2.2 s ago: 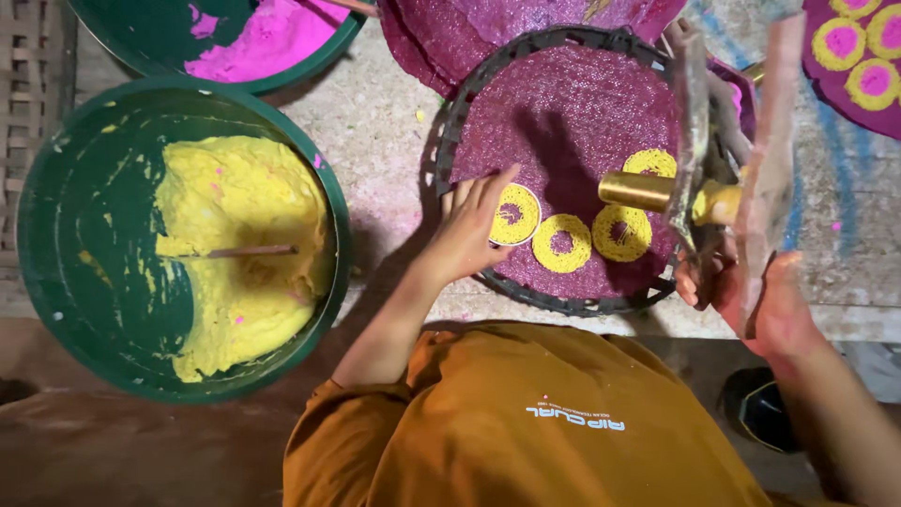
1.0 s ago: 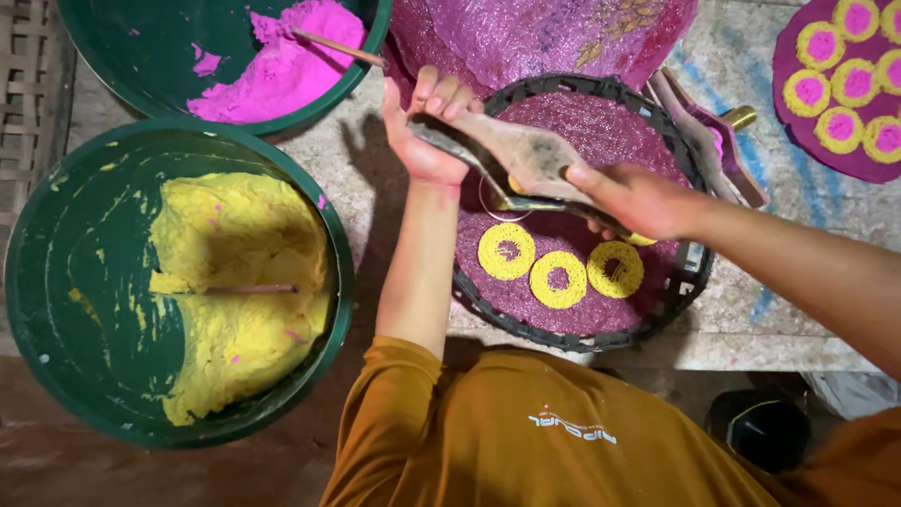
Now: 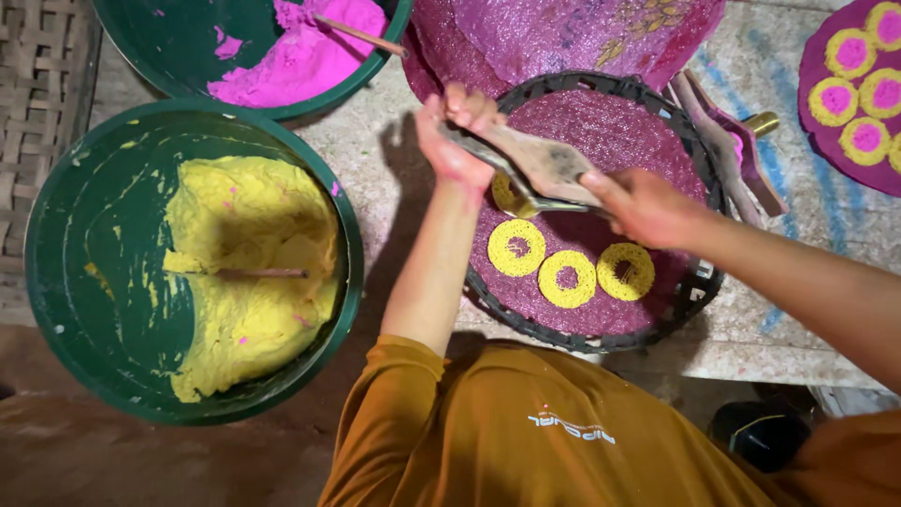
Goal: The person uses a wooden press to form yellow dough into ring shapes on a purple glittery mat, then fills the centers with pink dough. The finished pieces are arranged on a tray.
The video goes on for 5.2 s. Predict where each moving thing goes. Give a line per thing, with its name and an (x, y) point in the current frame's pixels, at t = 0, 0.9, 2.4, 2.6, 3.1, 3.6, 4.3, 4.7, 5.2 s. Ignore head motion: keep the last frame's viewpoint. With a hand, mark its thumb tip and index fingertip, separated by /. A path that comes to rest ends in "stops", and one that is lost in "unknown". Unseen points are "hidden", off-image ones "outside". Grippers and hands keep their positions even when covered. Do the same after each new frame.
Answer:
wooden press half with brass cylinder: (524, 194) (780, 239) outside (80, 422) (74, 390) (89, 372) (79, 383) (62, 376) (95, 389)
wooden press half with plunger: (552, 165) (840, 249) (194, 428) outside outside outside outside outside (43, 294)
thin white ring mold: (518, 189) (575, 191) (540, 241) stops
wooden spatula with yellow dough: (251, 273) (251, 273) (251, 273) (251, 273) (210, 213) hidden hidden hidden (215, 300)
left hand: (430, 89)/(451, 109) (583, 227)/(574, 138) outside (130, 410)/(136, 368) (99, 344)/(28, 352) (119, 334)/(49, 338) (104, 344)/(38, 346) (98, 345)/(12, 352) (136, 367)/(11, 331)
right hand: (591, 178)/(611, 218) (847, 308)/(748, 294) (211, 325)/(182, 360) (135, 293)/(31, 256) (193, 212)/(210, 196) (255, 285)/(277, 273) (214, 256)/(239, 254) (230, 235)/(244, 228) (257, 287)/(262, 279)

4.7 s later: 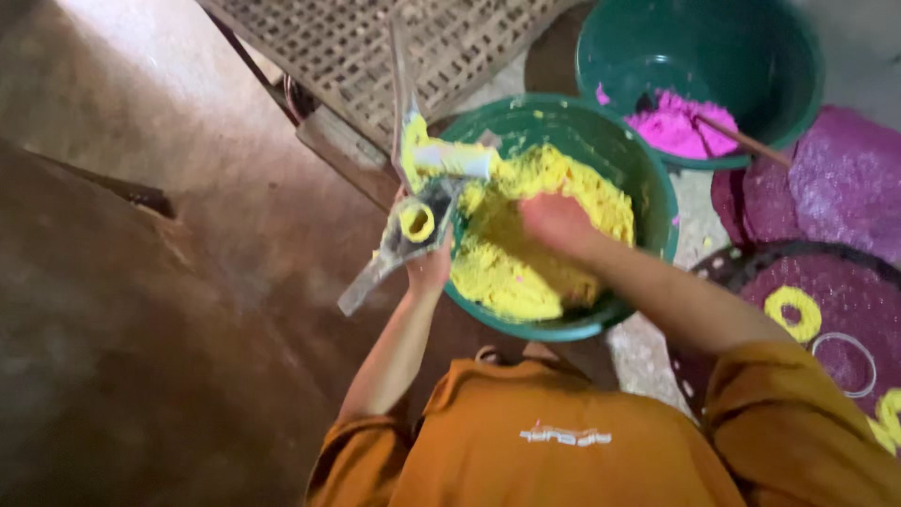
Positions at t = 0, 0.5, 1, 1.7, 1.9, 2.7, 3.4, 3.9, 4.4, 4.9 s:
wooden press half with brass cylinder: (417, 223) (488, 240) (495, 247) (506, 217) (503, 211) (515, 251) (479, 217) (479, 215) (412, 201) (646, 292)
wooden press half with plunger: (420, 152) (541, 170) (547, 188) (523, 117) (525, 135) (575, 188) (486, 129) (456, 98) (423, 110) (741, 191)
wooden spatula with yellow dough: hidden (598, 241) (590, 261) (574, 229) (572, 258) (557, 250) (543, 247) (542, 189) (555, 209) (549, 253)
left hand: (449, 221)/(416, 189) (515, 246)/(506, 175) (518, 264)/(509, 226) (530, 213)/(507, 158) (516, 210)/(501, 156) (526, 256)/(521, 198) (492, 220)/(477, 181) (497, 193)/(470, 152) (457, 214)/(457, 207) (668, 329)/(684, 274)
right hand: (534, 221)/(539, 223) (654, 252)/(625, 253) (659, 295)/(633, 269) (596, 260)/(590, 223) (617, 287)/(600, 259) (614, 270)/(603, 256) (559, 260)/(556, 241) (573, 222)/(576, 236) (592, 221)/(588, 177) (702, 274)/(718, 237)

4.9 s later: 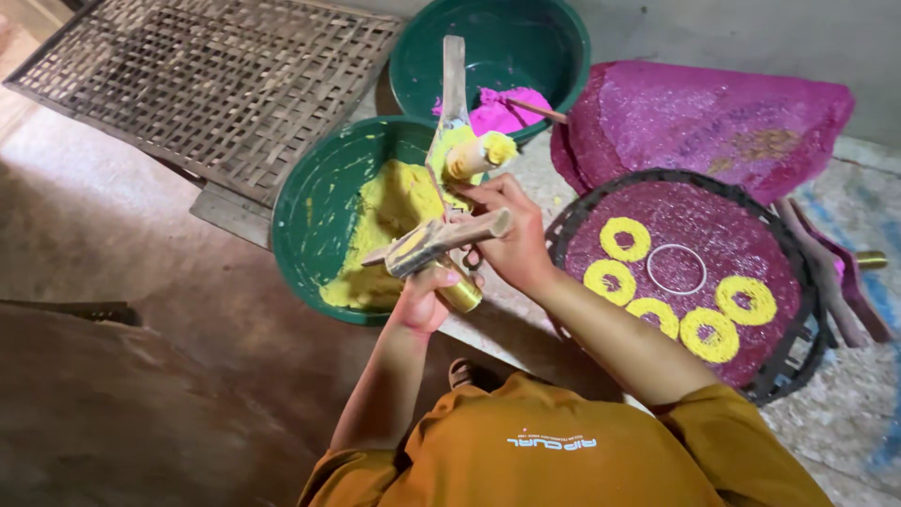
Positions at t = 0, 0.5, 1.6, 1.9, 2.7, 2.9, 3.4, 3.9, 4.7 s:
wooden press half with brass cylinder: (429, 251) (379, 281) (558, 341) (660, 353) (853, 288) (723, 294) (695, 285) (648, 265) (645, 259)
wooden press half with plunger: (462, 148) (371, 182) (667, 384) (759, 378) outside (813, 305) (766, 280) (693, 258) (688, 256)
thin white ring mold: (677, 269) (677, 269) (677, 269) (677, 269) (677, 285) (656, 292) stops
left hand: (453, 275)/(462, 228) (421, 284)/(374, 239) (583, 362)/(579, 331) (683, 410)/(703, 389) (639, 312)/(657, 298) (680, 243)/(677, 217) (649, 196)/(670, 182) (598, 182)/(620, 183) (616, 179)/(627, 179)
right hand: (466, 222)/(457, 188) (453, 218)/(444, 216) (659, 422)/(680, 389) (760, 426)/(797, 344) (851, 402)/(834, 352) (835, 392)/(757, 368) (813, 335)/(763, 362) (734, 292)/(714, 349) (717, 291)/(706, 333)

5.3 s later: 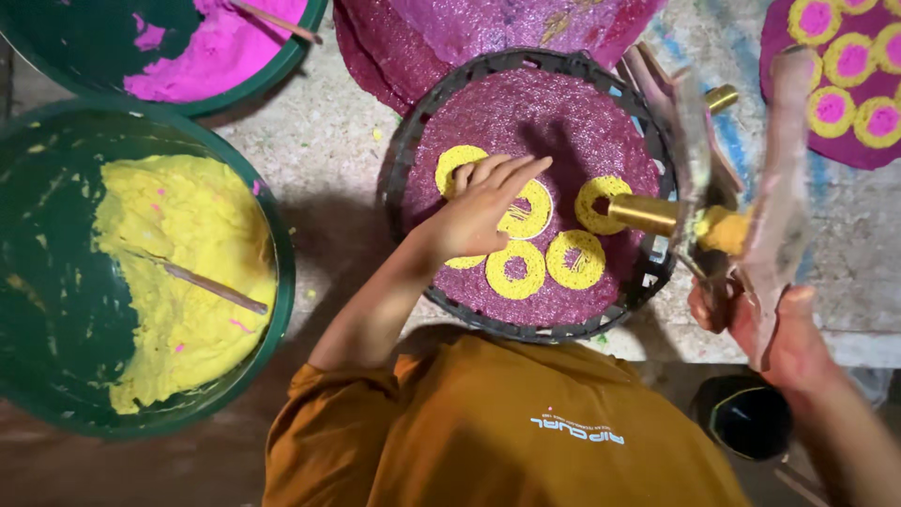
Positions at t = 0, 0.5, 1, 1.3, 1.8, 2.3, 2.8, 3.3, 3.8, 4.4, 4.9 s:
wooden press half with brass cylinder: (679, 220) (768, 235) (759, 228) (727, 203) (661, 218) (482, 263) (459, 246) (423, 247) (584, 204) (705, 214) (584, 265)
wooden press half with plunger: (767, 232) (848, 262) (832, 242) (806, 223) (730, 234) (520, 226) (487, 218) (453, 226) (641, 188) (768, 220) (650, 271)
thin white ring mold: (522, 208) (533, 136) (479, 108) (479, 108) (466, 225) (447, 252) (447, 252) (447, 252) (454, 247) (495, 172) (485, 169)
round black tray with purple mat: (531, 194) (531, 194) (553, 180) (564, 192) (529, 197) stops
left hand: (494, 238)/(538, 162) (513, 180)/(541, 80) (412, 166)/(404, 137) (461, 243)/(450, 204) (473, 268)/(474, 261) (332, 175)/(382, 179) (339, 179)/(369, 190) (295, 178)/(335, 190) (468, 259)/(440, 186) (501, 210)/(496, 113) (578, 305)/(599, 209)
right hand: (815, 296)/(707, 272) (868, 331)/(764, 266) (845, 318)/(730, 275) (831, 288)/(709, 276) (763, 303)/(676, 279) (562, 236)/(561, 282) (522, 234)/(561, 259) (491, 244)/(506, 245) (685, 217)/(640, 247) (799, 282)/(693, 274) (671, 348)/(659, 308)

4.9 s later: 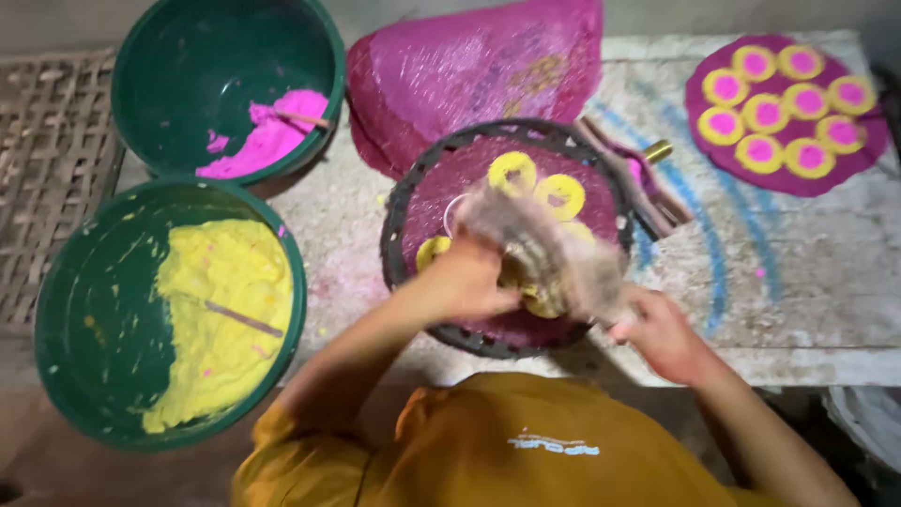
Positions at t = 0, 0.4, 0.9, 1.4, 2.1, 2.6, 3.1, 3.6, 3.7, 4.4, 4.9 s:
wooden press half with brass cylinder: (524, 265) (429, 449) outside (1, 448) (31, 432) (22, 412) (115, 392) (107, 398) (65, 390) (48, 357) outside
wooden press half with plunger: (580, 268) (494, 479) (283, 506) outside outside outside (126, 296) (105, 295) (45, 300) outside outside
wooden spatula with yellow dough: (237, 317) (237, 317) (237, 317) (266, 304) (235, 262) (222, 294) (167, 343) (164, 336) (147, 328) (178, 280) (182, 325)
left hand: (523, 300)/(526, 215) (453, 454)/(464, 438) outside/(255, 498) (42, 407)/(5, 399) (59, 389)/outside (54, 377)/outside (155, 369)/(119, 340) (126, 375)/(69, 339) (92, 370)/(43, 344) (74, 337)/(12, 319) (22, 352)/outside
right hand: (602, 328)/(598, 304) (544, 489)/(519, 390) (316, 487)/(314, 428) (177, 329)/(190, 298) (220, 279)/(207, 275) (178, 320)/(174, 304) (134, 373)/(115, 371) (155, 366)/(137, 357) (141, 343)/(122, 329) (159, 316)/(141, 291) (171, 348)/(153, 309)

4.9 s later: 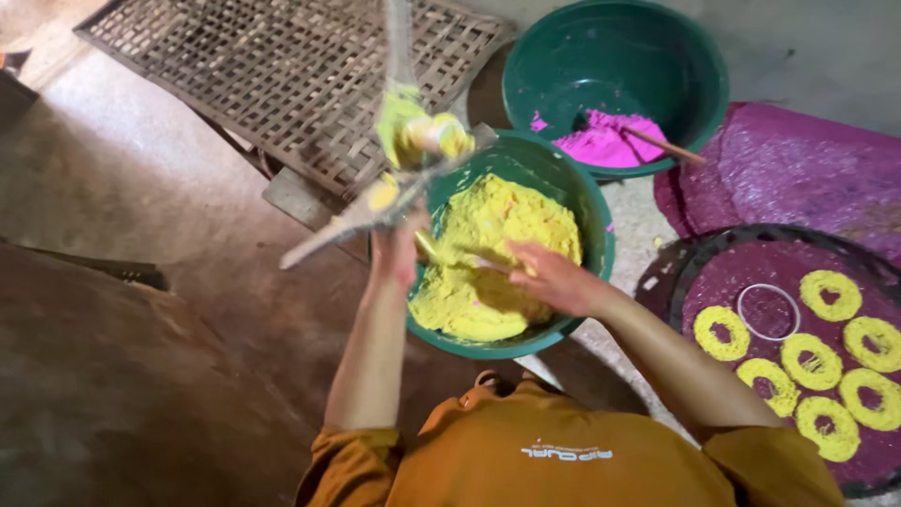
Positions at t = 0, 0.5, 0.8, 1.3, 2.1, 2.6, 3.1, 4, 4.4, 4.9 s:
wooden press half with brass cylinder: (386, 204) (649, 351) (788, 399) outside (888, 374) (815, 326) (828, 327) outside outside outside
wooden press half with plunger: (408, 124) (898, 304) outside outside outside (875, 327) (880, 329) outside outside outside
thin white ring mold: (769, 311) (769, 311) (769, 311) (769, 311) (769, 311) (769, 311) (769, 311) (802, 336) (807, 341) (811, 336)
wooden spatula with yellow dough: (493, 262) (522, 275) stops
left hand: (425, 217)/(413, 192) (670, 389)/(699, 345) (783, 355)/(818, 364) outside (861, 267)/(896, 253) (758, 225)/(784, 229) (775, 234)/(790, 241) (787, 356)/(800, 281) (789, 378)/(810, 306) (787, 359)/(834, 342)
right hand: (509, 277)/(507, 240) outside outside outside outside outside/(869, 413) outside outside outside outside

